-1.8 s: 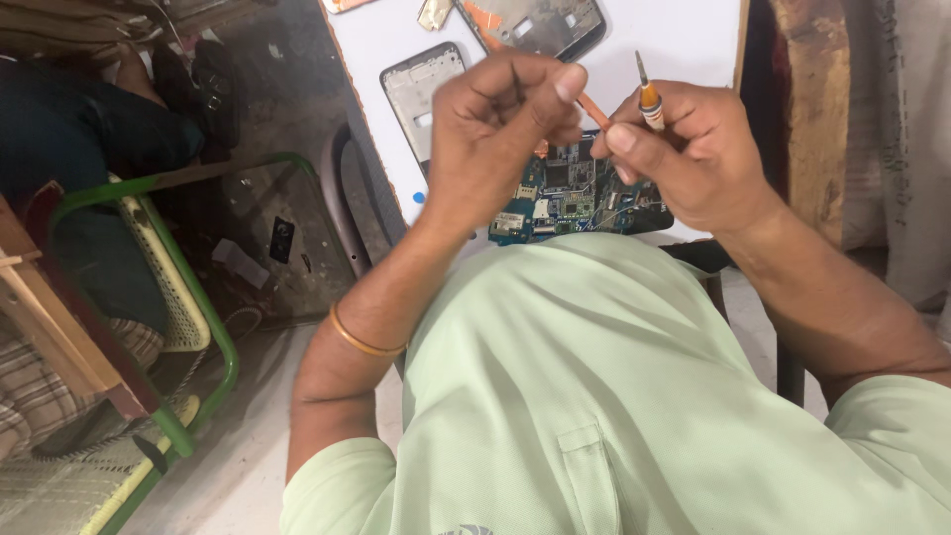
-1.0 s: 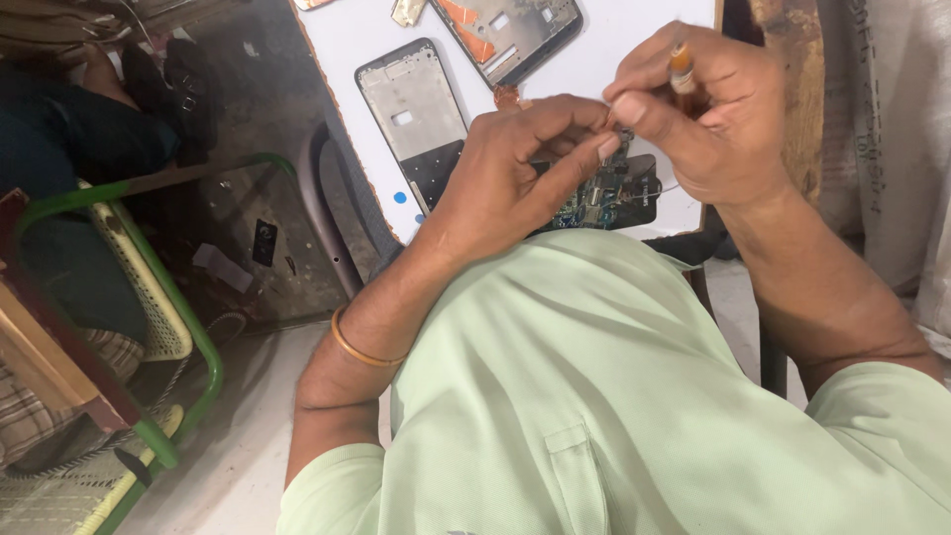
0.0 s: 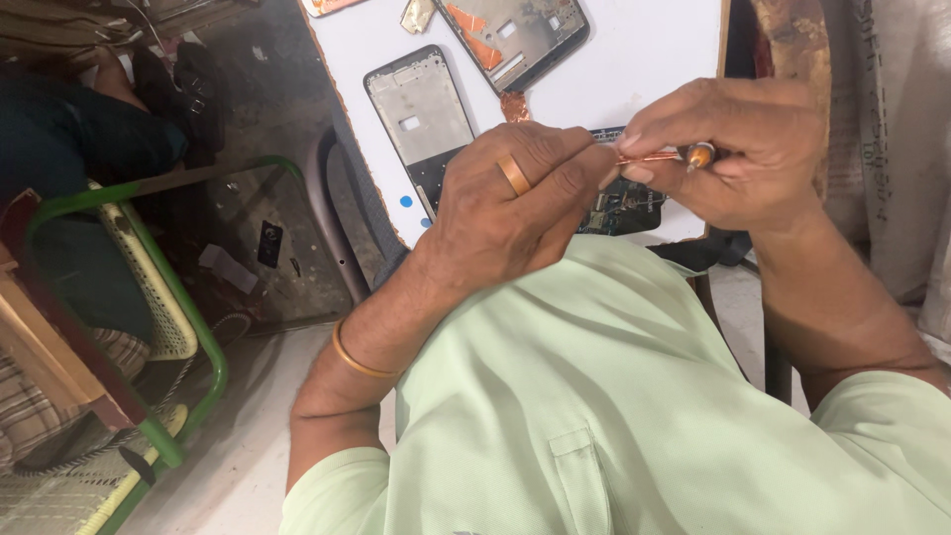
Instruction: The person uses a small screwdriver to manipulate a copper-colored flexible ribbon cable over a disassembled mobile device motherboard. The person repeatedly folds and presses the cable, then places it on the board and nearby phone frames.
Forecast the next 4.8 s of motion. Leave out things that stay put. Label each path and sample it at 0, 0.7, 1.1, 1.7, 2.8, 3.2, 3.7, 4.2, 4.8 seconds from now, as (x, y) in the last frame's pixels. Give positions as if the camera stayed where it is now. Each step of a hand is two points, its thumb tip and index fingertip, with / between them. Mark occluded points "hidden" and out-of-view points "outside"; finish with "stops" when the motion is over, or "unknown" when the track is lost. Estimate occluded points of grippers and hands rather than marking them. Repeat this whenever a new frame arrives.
small orange screwdriver: (700, 155) (703, 141) (645, 135) (625, 182) (621, 169) (631, 162) (637, 145) (642, 129) (705, 15)
thin copper-colored ribbon strip: (639, 158) (602, 156) (605, 148) hidden hidden (565, 172) (578, 148) (580, 137) (627, 73)
left hand: (607, 176)/(613, 155) (574, 184)/(585, 163) (580, 185)/(588, 151) (558, 221)/(569, 193) (547, 188)/(552, 202) (532, 191)/(532, 207) (545, 182)/(559, 168) (560, 172)/(578, 164) (607, 112)/(599, 76)
right hand: (629, 161)/(638, 144) (626, 147)/(634, 126) (622, 147)/(621, 118) (596, 192)/(600, 188) (581, 177)/(584, 179) (589, 173)/(592, 178) (588, 155)/(591, 165) (594, 147)/(602, 134) (677, 42)/(686, 50)

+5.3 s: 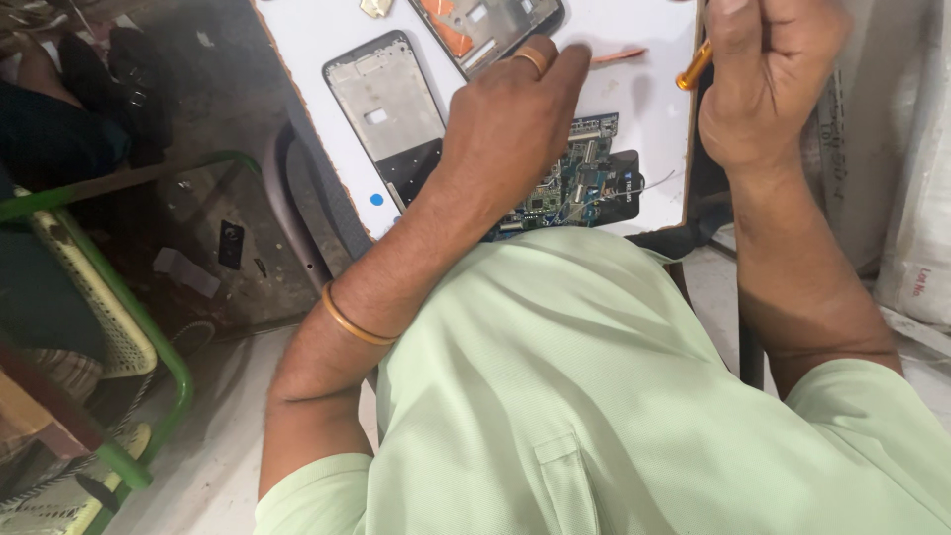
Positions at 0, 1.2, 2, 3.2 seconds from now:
small orange screwdriver: (695, 65) (808, 61) hidden (640, 28)
thin copper-colored ribbon strip: (615, 56) (610, 38) hidden hidden
left hand: (564, 84)/(574, 60) (573, 74)/(588, 47) (565, 79)/(586, 41) (575, 55)/(578, 29)
right hand: outside/(705, 40) (700, 55)/(718, 46) (676, 34)/(700, 35) (633, 33)/(661, 42)

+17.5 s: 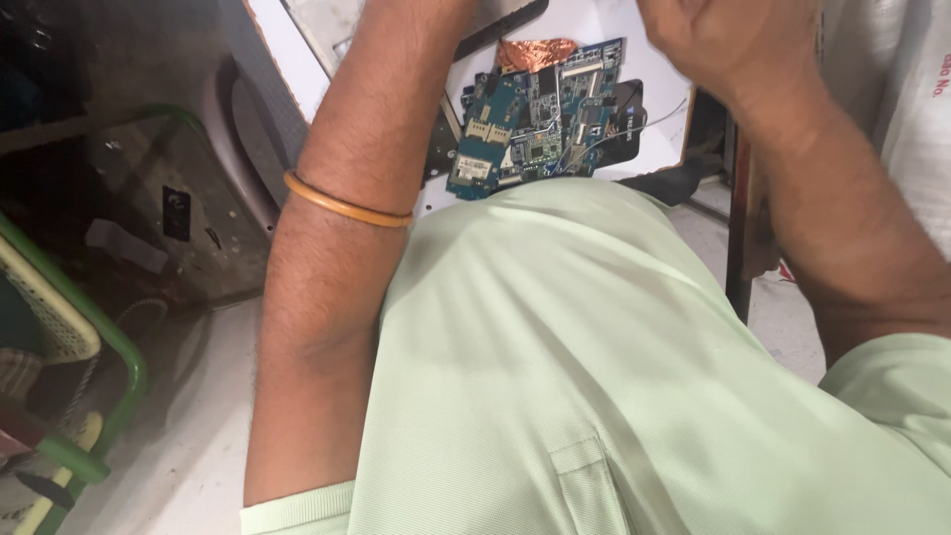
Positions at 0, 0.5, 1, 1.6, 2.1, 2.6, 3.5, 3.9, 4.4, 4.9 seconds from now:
small orange screwdriver: hidden outside outside outside hidden hidden outside outside outside (708, 14)
thin copper-colored ribbon strip: hidden outside outside outside outside outside (584, 36) (595, 36) (612, 36) (609, 50)
wide metal device frame with orange patch: (502, 15) (502, 15) (502, 15) (502, 15) (493, 17) outside outside stops
narrow silver and black phone frame: (330, 37) (330, 37) (330, 37) (330, 37) (379, 129) (331, 48) (362, 45) stops

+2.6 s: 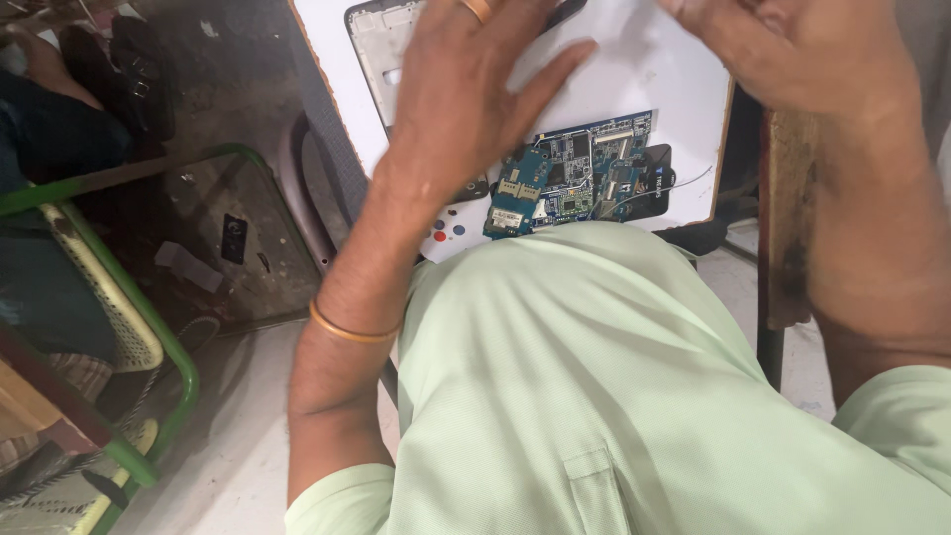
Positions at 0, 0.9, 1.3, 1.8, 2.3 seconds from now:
small orange screwdriver: hidden (695, 34) (716, 33) (722, 36) (715, 49)
thin copper-colored ribbon strip: (622, 30) (602, 68) (612, 67) (626, 68) (625, 80)
wide metal device frame with orange patch: (553, 10) (513, 18) stops
narrow silver and black phone frame: (389, 77) (414, 75) stops
left hand: (571, 55)/(556, 5) (577, 94)/(584, 72) (590, 92)/(588, 81) (598, 98)/(591, 73) (591, 107)/(586, 93)
right hand: (684, 11)/(693, 12) (623, 69)/(626, 55) (622, 73)/(634, 58) (626, 76)/(631, 58) (628, 89)/(636, 68)

